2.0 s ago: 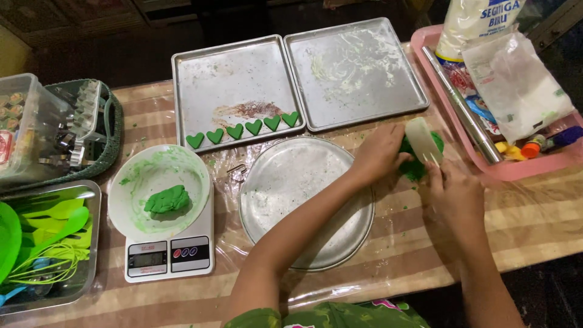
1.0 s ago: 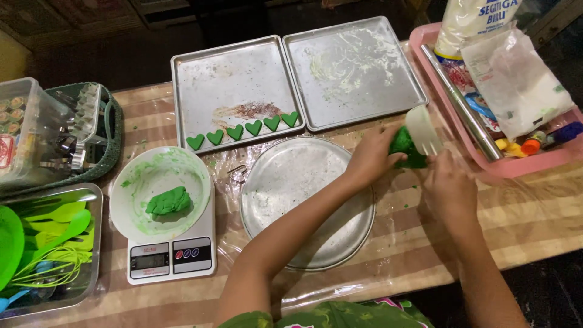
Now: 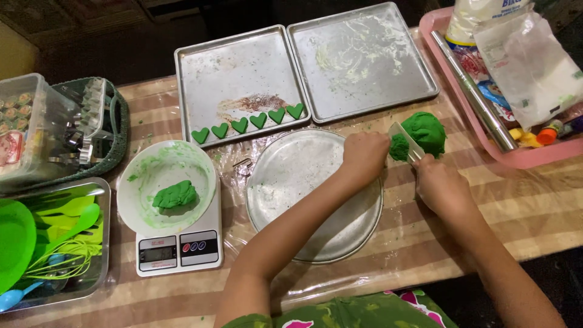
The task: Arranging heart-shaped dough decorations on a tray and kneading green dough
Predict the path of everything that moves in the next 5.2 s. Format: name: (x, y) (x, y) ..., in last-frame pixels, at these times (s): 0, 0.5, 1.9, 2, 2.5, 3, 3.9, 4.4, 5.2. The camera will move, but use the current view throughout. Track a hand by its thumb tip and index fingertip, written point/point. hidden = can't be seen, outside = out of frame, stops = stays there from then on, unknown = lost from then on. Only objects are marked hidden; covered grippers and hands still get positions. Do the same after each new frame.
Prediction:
white plastic spatula: (412, 149) (432, 172) (501, 106) (500, 104) (502, 107) (474, 117) (423, 136) (410, 150) (466, 154)
green dough chunk: (398, 148) (399, 152) (226, 159) (206, 160) (160, 188) stops
left hand: (377, 154)/(376, 152) (392, 168)/(398, 136) (321, 155)/(341, 148) (212, 166)/(220, 153) (140, 183)/(141, 183) (296, 204)/(296, 194) (375, 175)/(373, 170) (379, 174)/(371, 170) (392, 164)/(396, 165)
right hand: (417, 166)/(429, 172) (445, 205)/(448, 185) (507, 121)/(502, 111) stops

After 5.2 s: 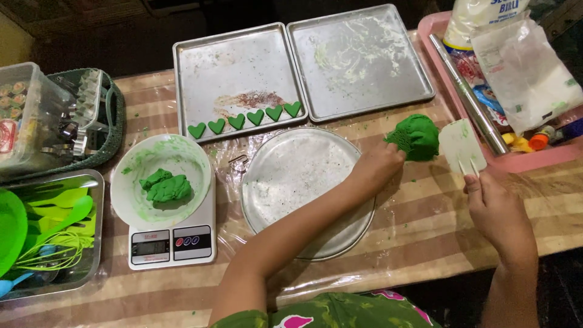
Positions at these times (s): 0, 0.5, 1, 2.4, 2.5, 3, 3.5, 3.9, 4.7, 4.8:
white plastic spatula: (465, 157) (460, 158) (455, 165) (464, 163) (461, 164) (452, 159) (452, 140) (431, 136) (416, 160) (431, 161)
small green dough piece: (393, 141) hidden hidden hidden hidden (154, 172) stops
left hand: (391, 165)/(396, 166) (421, 187)/(415, 188) (379, 175)/(377, 175) (318, 171)/(326, 159) (228, 176)/(235, 154) (126, 194)/(137, 176) (135, 177)/(133, 163) (142, 178)/(142, 164) (360, 185)/(363, 171) (371, 179)/(374, 162)
right hand: (471, 181)/(471, 191) (467, 181)/(466, 192) (461, 188)/(460, 200) (468, 187)/(464, 201) (468, 187)/(463, 200) (461, 182)/(461, 190) (456, 157)/(462, 169) (438, 150)/(448, 160) (424, 176)/(435, 183) (440, 185)/(443, 182)

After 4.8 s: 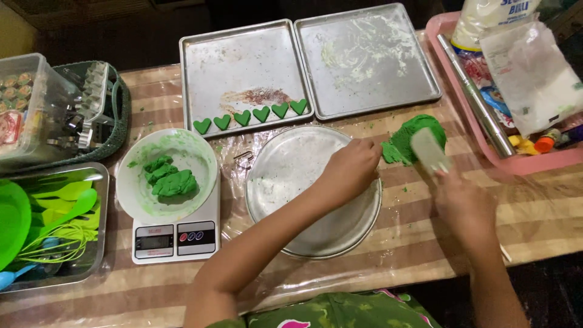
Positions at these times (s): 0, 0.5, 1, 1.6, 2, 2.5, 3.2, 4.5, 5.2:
white plastic spatula: (434, 158) (458, 158) (451, 160) (449, 165) (450, 162) (451, 162) (454, 161) (447, 133) (433, 132)
small green dough piece: (392, 153) (399, 145) hidden hidden hidden hidden (208, 143) (173, 174) (173, 174)
left hand: (374, 174)/(377, 157) (407, 161)/(391, 141) (385, 164)/(386, 168) (393, 175)/(394, 178) (396, 180)/(394, 183) (410, 203)/(407, 199) (212, 148)/(216, 139) (129, 164)/(141, 140) (216, 153)/(219, 133)
right hand: (442, 182)/(446, 179) (460, 176)/(469, 190) (455, 177)/(460, 191) (453, 185)/(461, 193) (455, 182)/(461, 192) (455, 183)/(460, 194) (457, 179)/(457, 195) (450, 153)/(456, 155) (439, 147)/(451, 160)

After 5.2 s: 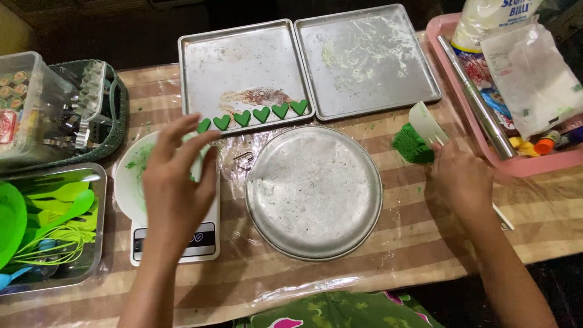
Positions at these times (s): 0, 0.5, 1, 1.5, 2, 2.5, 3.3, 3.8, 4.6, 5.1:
white plastic spatula: (432, 132) (424, 140) (412, 150) (460, 143) (454, 147) (447, 148) stops
green dough slice: hidden hidden (400, 155) (399, 147) (304, 149) (162, 153) (164, 161) (164, 161) (164, 161) (172, 153)
left hand: (213, 151)/(217, 132) (318, 147)/(325, 139) (378, 147)/(382, 143) (412, 178)/(397, 143) (329, 124)/(342, 121) (142, 158)/(142, 151) (64, 155)/(57, 152) (100, 173)/(101, 155) (138, 165)/(128, 151) (182, 158)/(170, 152)
right hand: (437, 147)/(449, 160) (428, 156)/(440, 167) (418, 165)/(431, 176) (457, 160)/(466, 175) (455, 164)/(462, 180) (450, 164)/(457, 181) stops

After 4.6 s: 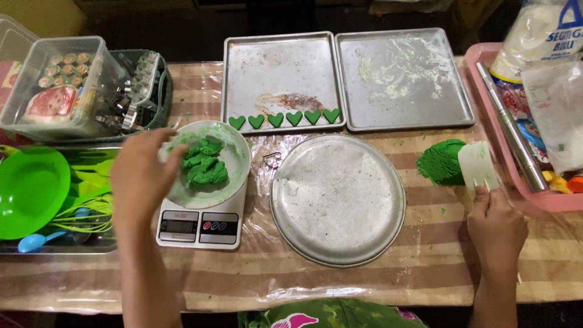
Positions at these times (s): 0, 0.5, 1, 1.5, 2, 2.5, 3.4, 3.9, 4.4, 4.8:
white plastic spatula: (481, 173) (482, 172) (479, 173) (360, 193) (354, 197) (354, 199) (393, 184) (395, 178) (507, 137) (493, 138)
green dough slice: (210, 146) (213, 142) (251, 144) (345, 198) (341, 199) (308, 182) (232, 163) stops
left hand: (186, 147)/(178, 134) (221, 148)/(210, 141) (255, 144)/(253, 130) (348, 211)/(340, 184) (349, 209)/(339, 197) (312, 198)/(311, 183) (342, 211)/(351, 200) (384, 201)/(384, 197) (400, 214)/(420, 201) (309, 216)/(318, 206)
right hand: (481, 190)/(487, 208) (483, 189)/(488, 208) (470, 199)/(478, 199) (370, 217)/(375, 206) (368, 228)/(370, 217) (365, 226)/(369, 218) (396, 209)/(401, 212) (382, 205)/(383, 187) (474, 163)/(477, 161) (471, 161)/(477, 154)

